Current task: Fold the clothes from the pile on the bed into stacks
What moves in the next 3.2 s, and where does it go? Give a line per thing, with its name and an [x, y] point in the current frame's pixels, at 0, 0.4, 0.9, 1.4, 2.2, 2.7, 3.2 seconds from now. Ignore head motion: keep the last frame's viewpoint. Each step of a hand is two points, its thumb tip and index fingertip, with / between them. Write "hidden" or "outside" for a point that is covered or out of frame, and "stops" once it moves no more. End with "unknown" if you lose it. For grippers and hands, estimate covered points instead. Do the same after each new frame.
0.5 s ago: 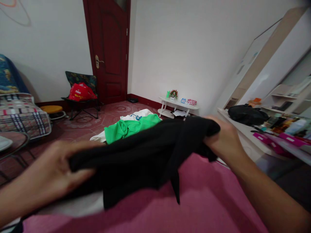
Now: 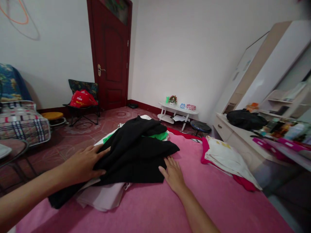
black trousers: [131, 155] [132, 148] [133, 145] [144, 144] [134, 147] stops
left hand: [105, 167]/[110, 149] [155, 170]/[163, 160] [168, 155]/[169, 150] [171, 156]/[171, 150] [165, 150]/[170, 147] stops
right hand: [161, 166]/[164, 158] [152, 181]/[154, 160] [144, 198]/[136, 178] [207, 163]/[204, 156] [220, 168]/[220, 169] [216, 167]/[217, 161] [220, 164]/[217, 164]

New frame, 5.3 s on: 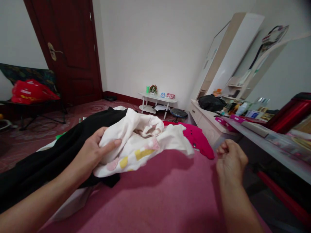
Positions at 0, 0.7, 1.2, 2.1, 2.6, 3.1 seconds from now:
white T-shirt with yellow and pink print: [138, 141] [129, 145] [145, 170] [133, 181] [106, 134] [110, 135]
left hand: [123, 142]/[118, 139] [69, 117]/[61, 118] unknown
right hand: [224, 139]/[224, 143] [193, 144]/[196, 143] [192, 143]/[198, 130] [172, 165]/[162, 160] [155, 138]/[153, 132] unknown

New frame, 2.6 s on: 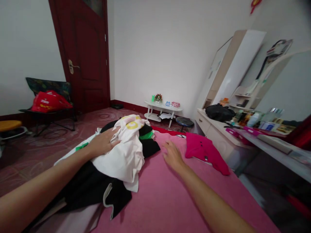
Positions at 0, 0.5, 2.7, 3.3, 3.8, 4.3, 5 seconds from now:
white T-shirt with yellow and pink print: [124, 149] [127, 165] stops
magenta shirt: [204, 150] hidden [174, 220] [156, 187] [204, 204] [198, 216] [164, 214]
left hand: [120, 138]/[119, 125] [120, 140]/[119, 130] outside/[161, 224] [132, 152]/[126, 154] outside/[175, 215] [150, 172]/[147, 180] outside

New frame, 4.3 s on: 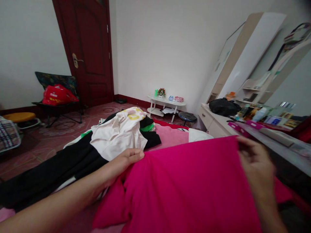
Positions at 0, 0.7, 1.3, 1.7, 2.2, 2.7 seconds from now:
magenta shirt: [185, 191] [160, 193] [112, 127] stops
plain white T-shirt: [198, 135] [198, 135] [198, 135] [201, 141] [195, 142] [156, 185]
left hand: [146, 156]/[144, 163] [140, 222]/[143, 220] [107, 120]/[112, 111] [129, 134]/[130, 123] [129, 135]/[130, 123] [127, 137]/[129, 126]
right hand: [236, 159]/[235, 146] [181, 186]/[184, 187] [149, 138]/[151, 130] [200, 150]/[200, 146] [183, 153]/[183, 154] [162, 162]/[160, 153]

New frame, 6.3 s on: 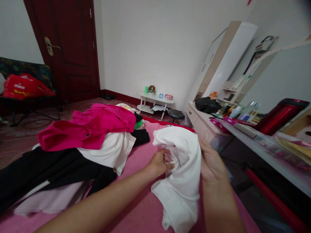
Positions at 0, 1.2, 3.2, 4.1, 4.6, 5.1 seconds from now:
plain white T-shirt: [181, 168] [171, 161] [179, 168] [167, 167] [165, 178] [166, 170]
left hand: [178, 166]/[172, 154] [147, 173]/[155, 170] [115, 89]/[118, 92] [150, 177]/[149, 174] unknown

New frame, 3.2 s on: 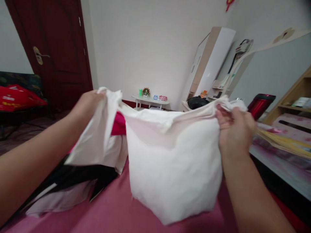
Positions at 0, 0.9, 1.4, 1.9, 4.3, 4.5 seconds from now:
plain white T-shirt: [170, 159] [163, 161] [161, 171] [163, 166] hidden [163, 158]
left hand: [111, 97]/[114, 98] [147, 171]/[147, 169] unknown
right hand: [234, 109]/[236, 109] [192, 174]/[188, 172] [146, 163]/[150, 143] [173, 141]/[173, 139] unknown

